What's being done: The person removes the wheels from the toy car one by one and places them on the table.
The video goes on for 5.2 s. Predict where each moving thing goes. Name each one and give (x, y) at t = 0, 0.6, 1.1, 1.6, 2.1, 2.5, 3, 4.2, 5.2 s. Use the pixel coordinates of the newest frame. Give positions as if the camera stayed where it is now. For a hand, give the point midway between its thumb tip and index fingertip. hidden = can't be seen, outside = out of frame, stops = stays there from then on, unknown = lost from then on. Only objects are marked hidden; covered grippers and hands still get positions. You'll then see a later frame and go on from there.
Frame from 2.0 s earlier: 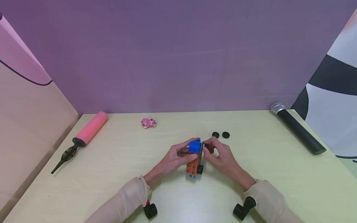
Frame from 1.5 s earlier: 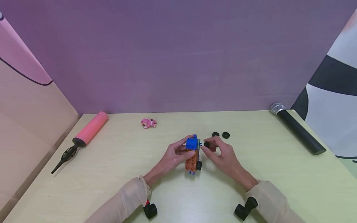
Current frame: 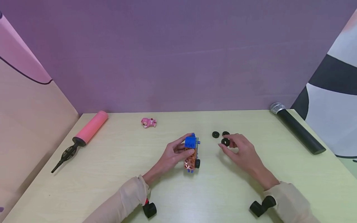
small black toy wheel: (225, 142) (237, 137) stops
square orange building brick: (190, 164) (189, 164) (189, 164) (190, 165) (190, 164) (190, 164) (189, 164) (189, 162) (165, 202)
right hand: (227, 141) (238, 137) (239, 135) (240, 134) (239, 133) (238, 133) (242, 134) (203, 157) (203, 157)

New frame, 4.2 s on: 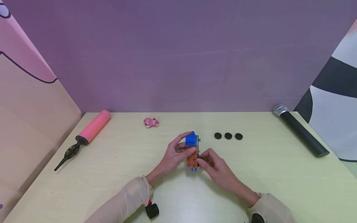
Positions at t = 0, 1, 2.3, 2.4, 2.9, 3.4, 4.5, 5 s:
square orange building brick: (192, 162) (168, 202) (168, 202) (168, 202) (168, 202) (181, 182) (196, 160) (196, 158)
right hand: (205, 158) (205, 158) (207, 153) (210, 153) (179, 198) (187, 182) (199, 156) (201, 153)

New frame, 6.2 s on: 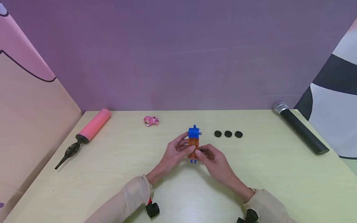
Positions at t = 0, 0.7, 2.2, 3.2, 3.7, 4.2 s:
small black toy wheel: hidden (200, 153) (203, 155) (203, 155) (203, 155) (209, 151)
right hand: (203, 149) (206, 149) (207, 154) (206, 155) (208, 153) (212, 150)

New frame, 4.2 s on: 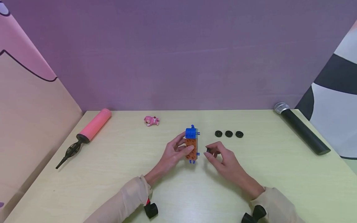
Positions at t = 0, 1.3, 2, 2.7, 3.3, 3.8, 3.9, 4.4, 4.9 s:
blue and orange toy block car: (192, 144) (189, 144) (189, 144) (189, 144) (189, 144) (189, 145) (189, 145) (189, 147) (196, 159)
small black toy wheel: (209, 151) (240, 140) (251, 136) stops
square orange building brick: (191, 155) (188, 154) (189, 155) (188, 155) (188, 155) (188, 155) (188, 155) (187, 157) (190, 166)
left hand: (197, 137) (194, 137) (194, 137) (194, 137) (193, 137) (193, 137) (193, 137) (194, 139) (204, 150)
right hand: (212, 150) (242, 138) (253, 135) (253, 133) (252, 133) (252, 133) (252, 133) (251, 135) (215, 150)

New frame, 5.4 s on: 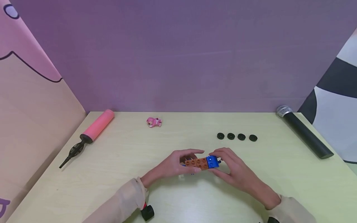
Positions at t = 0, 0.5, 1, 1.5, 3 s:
blue and orange toy block car: (201, 163) (203, 160) (202, 159) (193, 154) (189, 149)
square orange building brick: (191, 164) (193, 159) (191, 157) (184, 153) (181, 147)
left hand: (207, 158) (200, 160) (197, 157) (189, 151) (187, 146)
right hand: (216, 161) (218, 158) (215, 157) (209, 154) (205, 147)

